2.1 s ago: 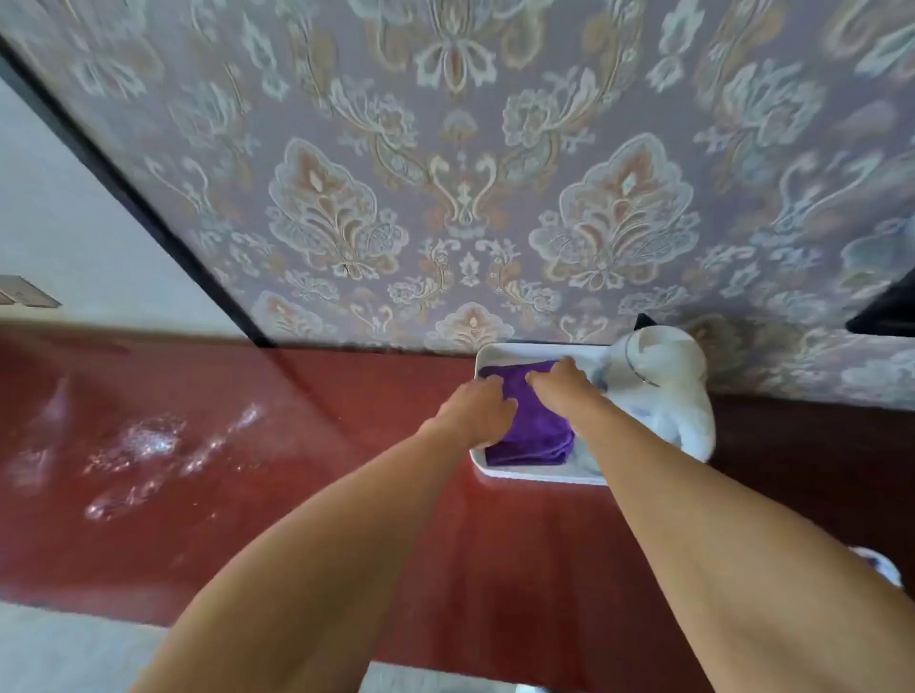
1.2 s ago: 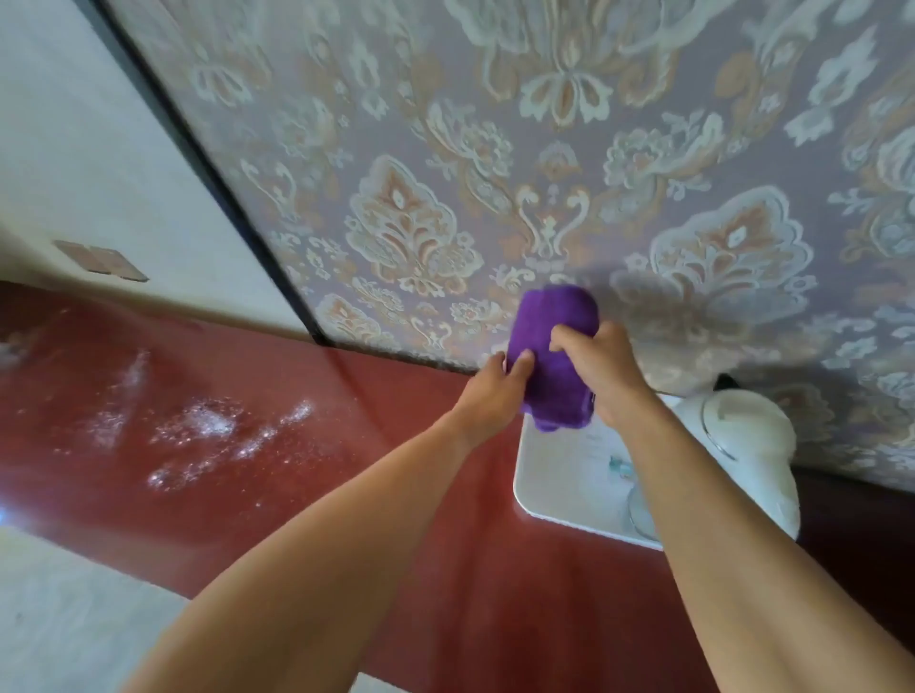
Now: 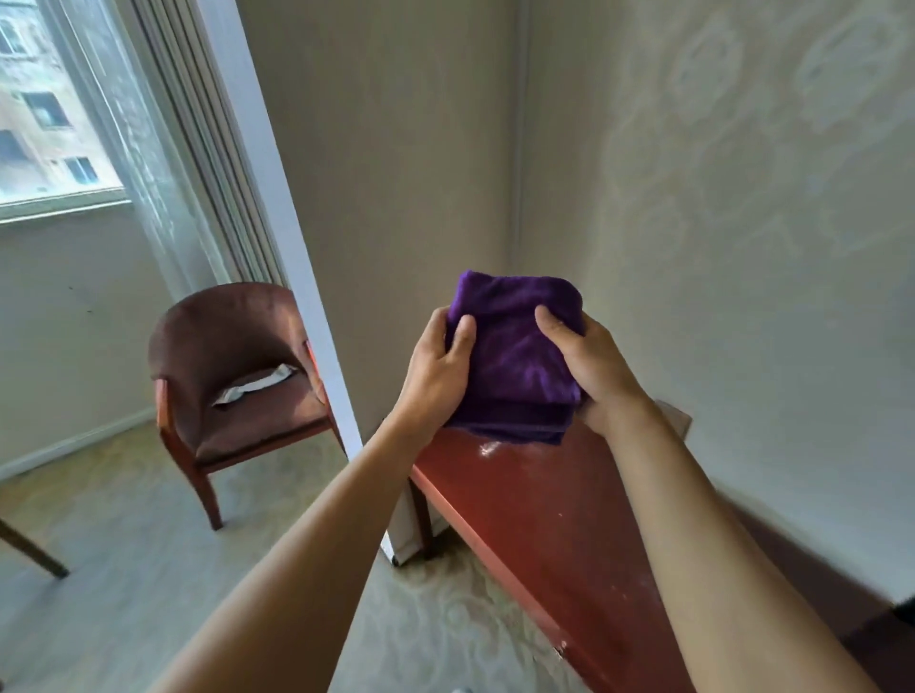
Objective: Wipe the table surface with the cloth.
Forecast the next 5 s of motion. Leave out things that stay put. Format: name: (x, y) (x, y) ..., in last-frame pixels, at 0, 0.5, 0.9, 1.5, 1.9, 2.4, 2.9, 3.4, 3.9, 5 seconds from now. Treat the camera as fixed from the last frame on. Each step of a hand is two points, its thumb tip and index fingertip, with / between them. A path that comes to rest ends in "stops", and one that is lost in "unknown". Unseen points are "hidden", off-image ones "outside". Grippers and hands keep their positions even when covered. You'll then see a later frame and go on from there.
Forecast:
folded purple cloth: (515, 357) (469, 327) (479, 389) (463, 441) (526, 404) (438, 443) (509, 394) (529, 438) (447, 461) (587, 501)
left hand: (471, 316)/(481, 324) (452, 302)/(461, 301) (464, 373)/(472, 380) (435, 416)/(450, 406) (438, 416)/(452, 407) (435, 403)/(449, 402) (460, 389)/(469, 382) (488, 411)/(503, 407) (466, 414)/(483, 412) (509, 440)/(525, 439)
right hand: (532, 308)/(527, 309) (486, 313)/(473, 320) (490, 385)/(494, 387) (438, 428)/(465, 428) (508, 395)/(531, 395) (407, 442)/(425, 428) (489, 392)/(504, 386) (505, 440)/(523, 430) (421, 464)/(437, 448) (566, 484)/(593, 490)

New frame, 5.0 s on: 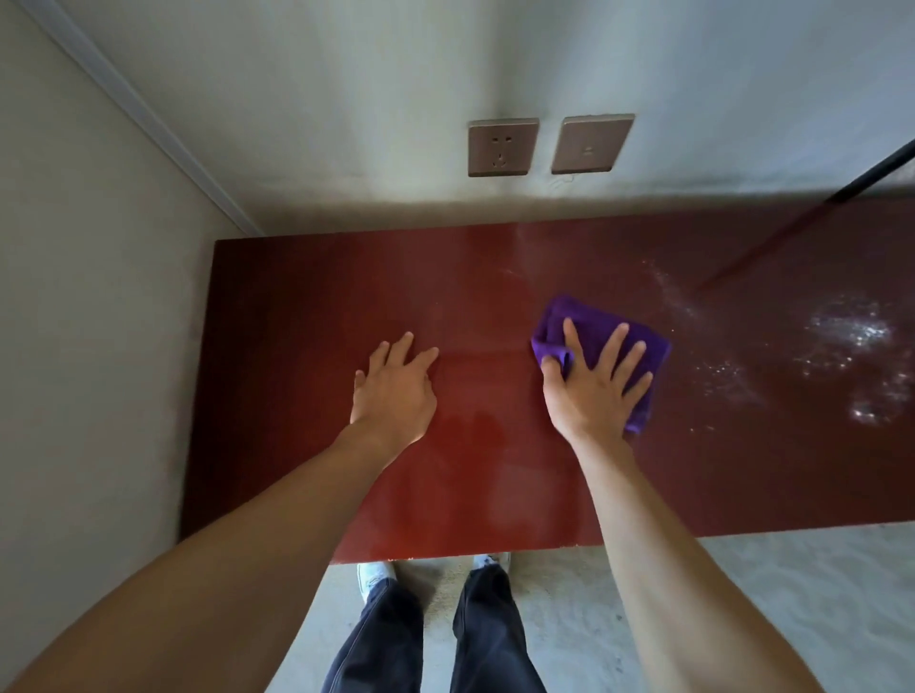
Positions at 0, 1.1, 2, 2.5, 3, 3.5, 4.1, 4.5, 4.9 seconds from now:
folded purple cloth: (599, 361) (426, 522) (624, 454) (457, 309) (675, 269) (610, 493) (721, 325) (684, 477) (888, 426)
left hand: (421, 375)/(432, 345) (387, 415)/(402, 387) (506, 415)/(492, 377) (483, 423)/(469, 404) (561, 365)/(556, 332) (554, 367)/(560, 333) (551, 357)/(561, 334) (556, 364)/(554, 339) (698, 377)/(696, 344)
right hand: (552, 361)/(573, 329) (381, 571)/(378, 508) (592, 494)/(581, 440) (428, 344)/(411, 311) (648, 286)/(637, 254) (586, 559)/(567, 491) (670, 339)/(677, 300) (660, 538)/(644, 471) (844, 429)/(854, 391)

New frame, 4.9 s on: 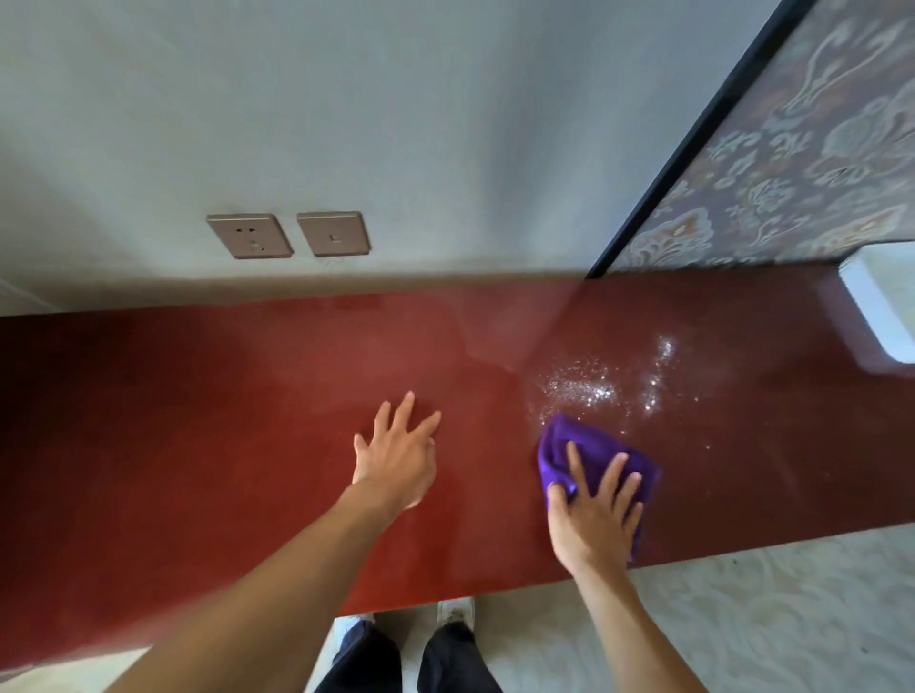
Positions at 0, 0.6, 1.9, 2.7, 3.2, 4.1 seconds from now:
folded purple cloth: (596, 479) (483, 392) (610, 318) (566, 523) (523, 373) (539, 509)
left hand: (428, 441)/(437, 408) (412, 439)/(430, 413) (485, 389)/(491, 362) (501, 463)/(499, 426) (455, 421)/(451, 391) (428, 430)/(418, 414)
right hand: (561, 483)/(577, 446) (449, 419)/(453, 377) (590, 334)/(590, 302) (541, 587)/(527, 524) (489, 395)/(489, 357) (525, 584)/(499, 516)

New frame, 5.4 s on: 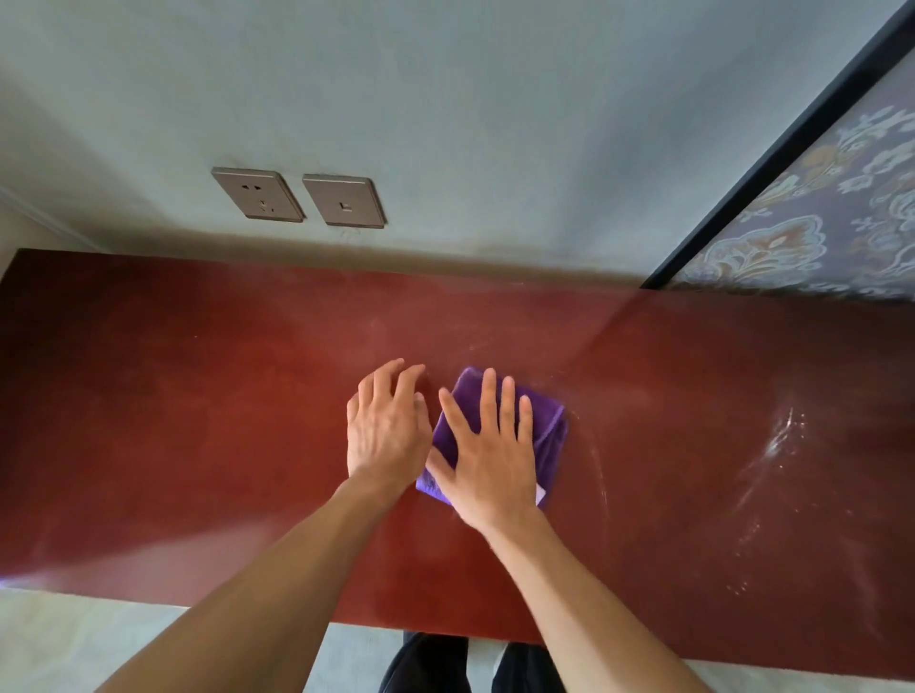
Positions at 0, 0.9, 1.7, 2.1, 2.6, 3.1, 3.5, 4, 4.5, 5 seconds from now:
folded purple cloth: (495, 439) (413, 354) (571, 459) (579, 596) (734, 567) (811, 399) (721, 518) (630, 436) (623, 340) (839, 390)
left hand: (412, 397)/(413, 371) (357, 397)/(344, 370) (379, 405)/(351, 374) (476, 433)/(472, 392) (590, 448)/(586, 411) (596, 447)/(580, 415) (602, 445)/(591, 412) (542, 398)/(529, 382) (565, 404)/(528, 399) (585, 412)/(525, 394)
right hand: (429, 443)/(453, 390) (353, 354)/(357, 311) (531, 440)/(557, 400) (542, 568)/(583, 539) (704, 508)/(756, 497) (777, 350)/(823, 335) (670, 486)/(707, 450) (579, 401)/(615, 368) (583, 326)/(587, 287) (806, 365)/(817, 326)

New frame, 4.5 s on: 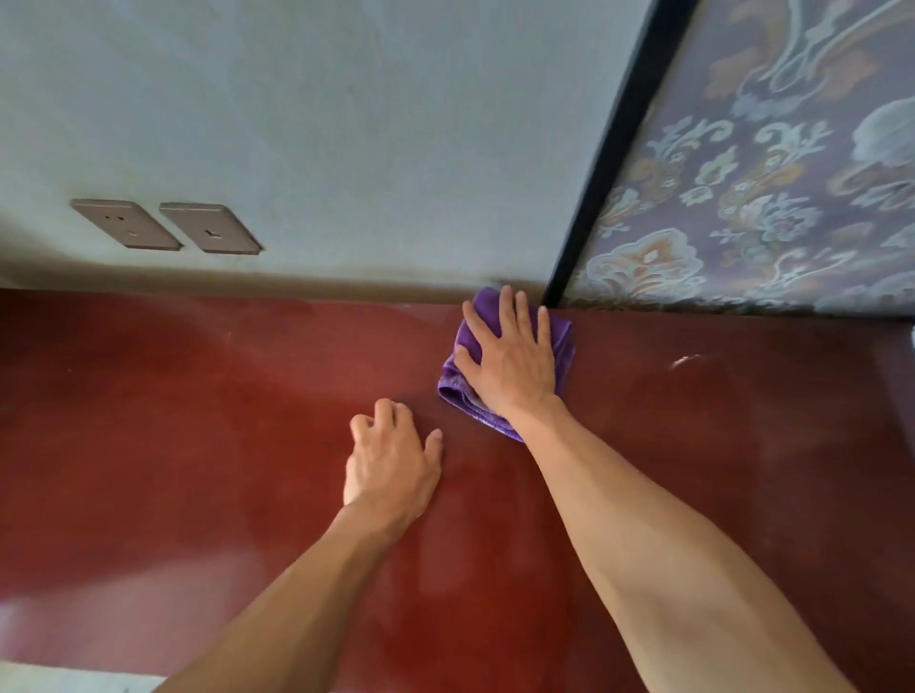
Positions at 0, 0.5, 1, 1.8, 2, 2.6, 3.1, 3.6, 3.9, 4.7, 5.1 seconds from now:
folded purple cloth: (508, 360) (732, 407) (892, 609) (437, 618) (457, 627) (813, 635) (723, 436) (353, 564) (277, 604) (496, 605) (203, 540)
left hand: (437, 429)/(405, 424) (460, 437)/(404, 419) (462, 442)/(403, 424) (445, 447)/(398, 415) (455, 452)/(398, 409) (583, 540)/(590, 499) (588, 536)/(592, 498) (269, 596)/(286, 545) (209, 637)/(226, 577) (174, 570)/(157, 532) outside
right hand: (461, 346)/(474, 306) (695, 382)/(711, 340) (853, 561)/(898, 530) (374, 606)/(413, 539) (402, 626)/(418, 547) (772, 574)/(828, 548) (675, 401)/(731, 360) (291, 583)/(306, 493) (220, 627)/(230, 542) (443, 584)/(506, 534) (151, 531)/(203, 466)

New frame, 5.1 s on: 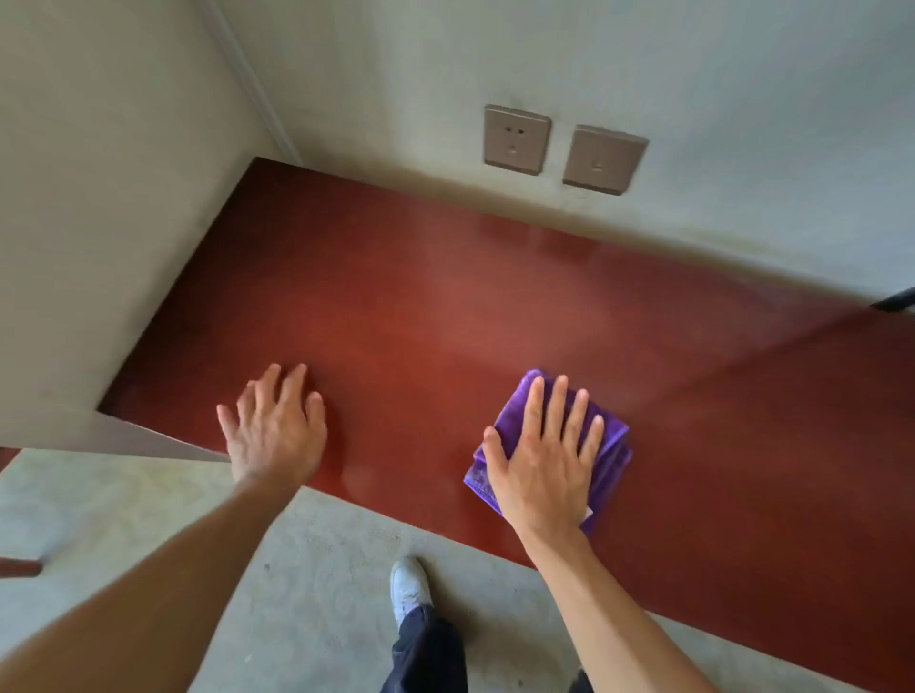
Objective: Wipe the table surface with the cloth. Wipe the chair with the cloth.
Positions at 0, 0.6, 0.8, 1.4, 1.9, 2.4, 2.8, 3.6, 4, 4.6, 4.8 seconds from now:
folded purple cloth: (548, 453) (240, 382) (236, 396) (399, 276) (265, 413) (465, 499) (733, 594) (768, 598) (457, 528) hidden hidden
left hand: (313, 401)/(297, 374) (182, 377)/(184, 347) (208, 383)/(207, 349) (248, 371)/(252, 353) (234, 391)/(229, 362) (448, 484)/(433, 436) (731, 568)/(708, 501) (733, 576)/(707, 567) (442, 635)/(431, 587) unknown
right hand: (495, 433)/(545, 385) (196, 391)/(205, 331) (197, 414)/(199, 349) (351, 254)/(401, 220) (213, 440)/(225, 367) (432, 523)/(441, 453) (681, 596)/(699, 526) (743, 537)/(728, 501) (466, 527)/(457, 495) unknown

